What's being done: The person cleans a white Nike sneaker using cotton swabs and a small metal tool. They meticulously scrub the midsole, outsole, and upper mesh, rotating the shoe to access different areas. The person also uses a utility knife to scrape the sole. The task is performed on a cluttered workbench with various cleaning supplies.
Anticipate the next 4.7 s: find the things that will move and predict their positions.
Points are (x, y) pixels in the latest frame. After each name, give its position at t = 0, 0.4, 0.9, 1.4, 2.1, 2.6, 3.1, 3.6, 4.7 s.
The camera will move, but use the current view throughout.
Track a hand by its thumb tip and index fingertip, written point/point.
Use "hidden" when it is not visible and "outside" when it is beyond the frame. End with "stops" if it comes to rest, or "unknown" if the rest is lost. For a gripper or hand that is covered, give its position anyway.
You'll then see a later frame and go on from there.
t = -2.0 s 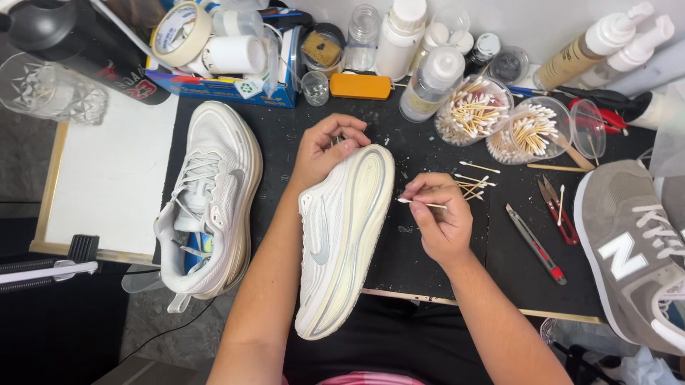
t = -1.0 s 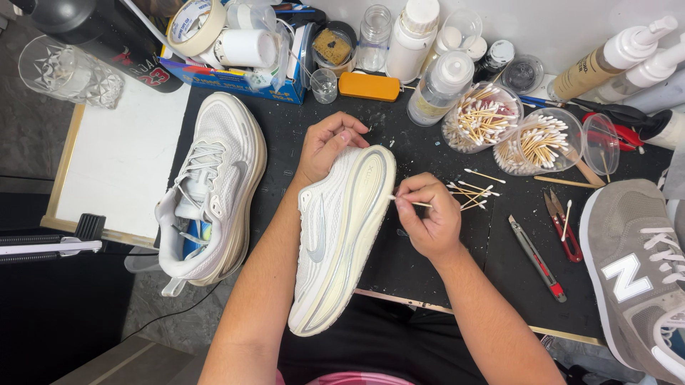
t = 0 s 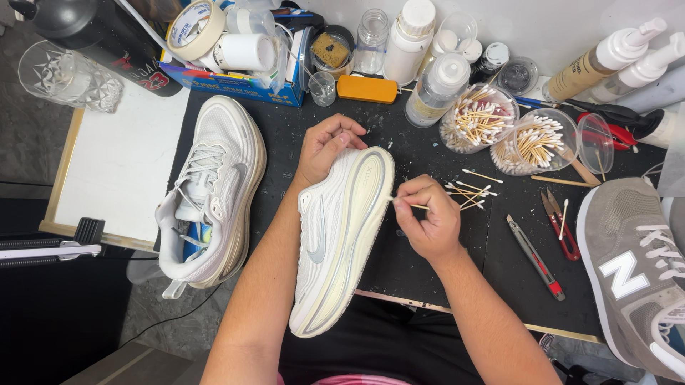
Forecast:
white Nike sneaker: (340, 241) (340, 241) (340, 241) (341, 241) (340, 241) (339, 241) (338, 242) (343, 224) (350, 192)
wooden cotton swab: (410, 203) (410, 204) (408, 206) (413, 192) (402, 218) (400, 218) (431, 194) (477, 114) (429, 204)
left hand: (348, 135)/(360, 132) (348, 136)/(360, 132) (348, 136)/(360, 132) (348, 136)/(361, 132) (348, 136)/(359, 131) (349, 137)/(360, 132) (352, 133)/(362, 125) (381, 283)/(295, 209) (353, 187)/(353, 152)
right hand: (396, 198)/(408, 201) (396, 197)/(407, 201) (396, 199)/(407, 203) (402, 184)/(411, 188) (387, 213)/(399, 216) (387, 210)/(401, 215) (426, 191)/(430, 190) (469, 110)/(471, 110) (416, 207)/(417, 200)

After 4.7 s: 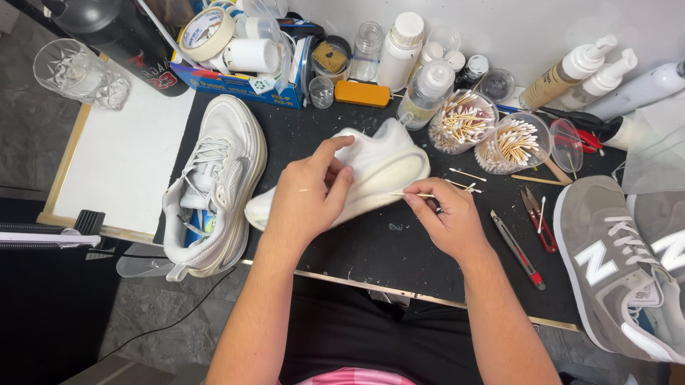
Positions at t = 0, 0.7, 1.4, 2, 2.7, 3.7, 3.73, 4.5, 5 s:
wooden cotton swab: (420, 195) (408, 199) (401, 198) (356, 209) (349, 224) (351, 222) (350, 222) hidden hidden
left hand: (351, 174)/(351, 143) (350, 158)/(351, 146) (346, 155)/(350, 150) (341, 152)/(348, 148) stops
right hand: (408, 197)/(409, 192) (403, 204)/(406, 196) (400, 202)/(404, 195) (364, 215)/(364, 209) (347, 230)/(350, 226) (355, 230)/(355, 225) (353, 231)/(353, 226) (422, 224)/(416, 228) (616, 296)/(605, 294)

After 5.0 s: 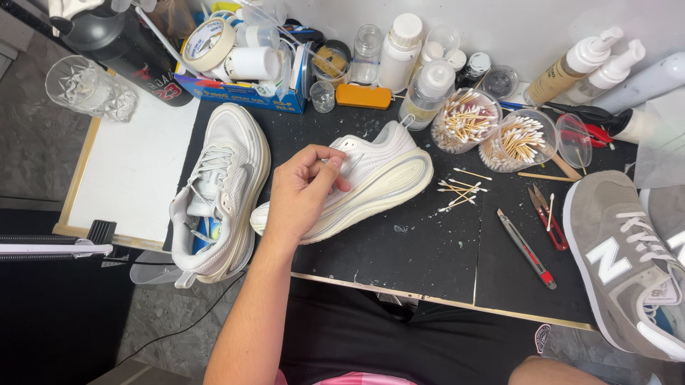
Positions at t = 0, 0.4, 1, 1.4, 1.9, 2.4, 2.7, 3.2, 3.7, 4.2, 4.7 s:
wooden cotton swab: hidden hidden hidden (442, 219) (421, 222) (425, 217) (423, 220) (421, 224) (439, 235) stops
red-handled thread snips: (548, 217) (548, 217) (548, 217) (548, 217) (548, 217) (548, 217) (548, 217) (548, 217) (548, 217) (540, 202) (515, 209)
left hand: (338, 160)/(344, 159) (337, 163)/(343, 159) (337, 171)/(338, 158) (360, 191)/(345, 160) (360, 189)/(343, 159) (359, 185)/(344, 155) (359, 183)/(343, 153) (359, 181)/(343, 151) (359, 179)/(345, 148) (360, 176)/(345, 146) (359, 173)/(344, 143)
right hand: (622, 296)/(612, 293) (666, 329)/(657, 323) (567, 291)/(565, 283) (443, 221)/(442, 216) (414, 220)/(413, 220) (421, 218)/(420, 220) (415, 218)/(415, 217) (417, 223)/(419, 221) (539, 254)/(550, 242) (541, 212)/(546, 211) (517, 219)/(517, 196)

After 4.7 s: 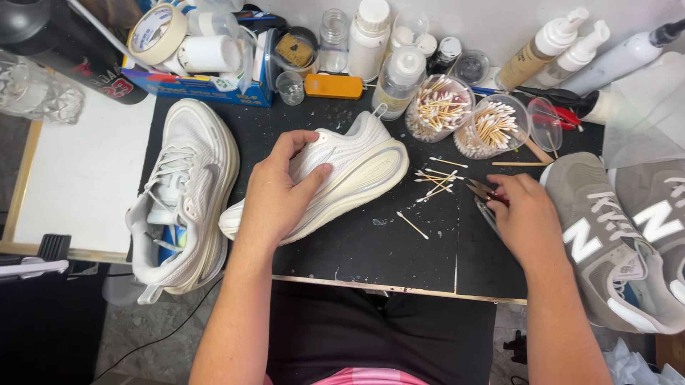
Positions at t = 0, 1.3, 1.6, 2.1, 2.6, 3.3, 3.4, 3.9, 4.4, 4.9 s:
red-handled thread snips: (488, 194) (381, 204) stops
right hand: (491, 204)/(490, 181) (381, 210)/(379, 196) stops

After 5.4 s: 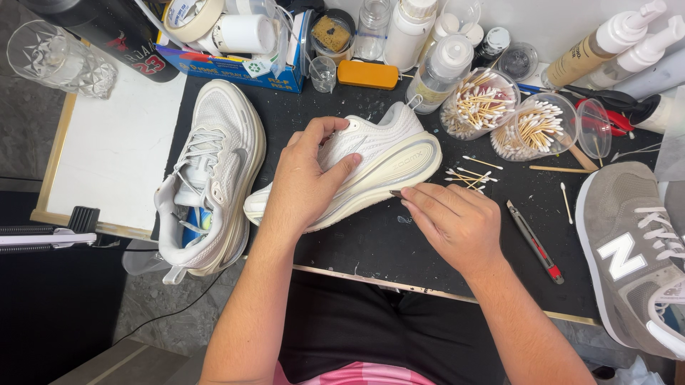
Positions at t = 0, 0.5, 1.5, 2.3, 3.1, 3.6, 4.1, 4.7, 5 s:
red-handled thread snips: (410, 200) (412, 201) (417, 205) (413, 205) (384, 215) (379, 213) (382, 220) stops
right hand: (406, 202)/(405, 191) (410, 203)/(409, 190) (409, 203)/(410, 189) (406, 203)/(406, 191) (372, 215)/(375, 202) (368, 212)/(370, 199) (367, 219)/(373, 205) stops

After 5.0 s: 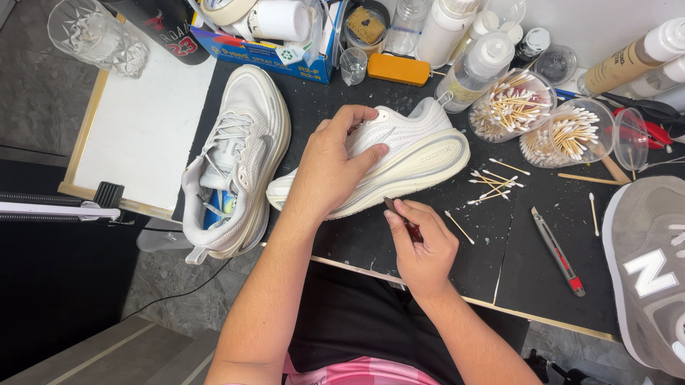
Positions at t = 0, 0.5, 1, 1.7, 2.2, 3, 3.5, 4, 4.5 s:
white Nike sneaker: (378, 160) (378, 161) (377, 164) (383, 175) (399, 188) (404, 164) stops
red-handled thread snips: (406, 220) (408, 221) (436, 220) (549, 206) (505, 214) (495, 220) stops
left hand: (387, 151)/(372, 115) (386, 151)/(372, 116) (377, 144)/(373, 117) (403, 187)/(379, 131) (406, 222)/(441, 138) (419, 168)/(461, 114) stops
right hand: (388, 214)/(395, 204) (392, 215)/(400, 202) (419, 215)/(430, 205) (533, 206)/(544, 186) (494, 222)/(497, 201) (475, 227)/(483, 208) stops

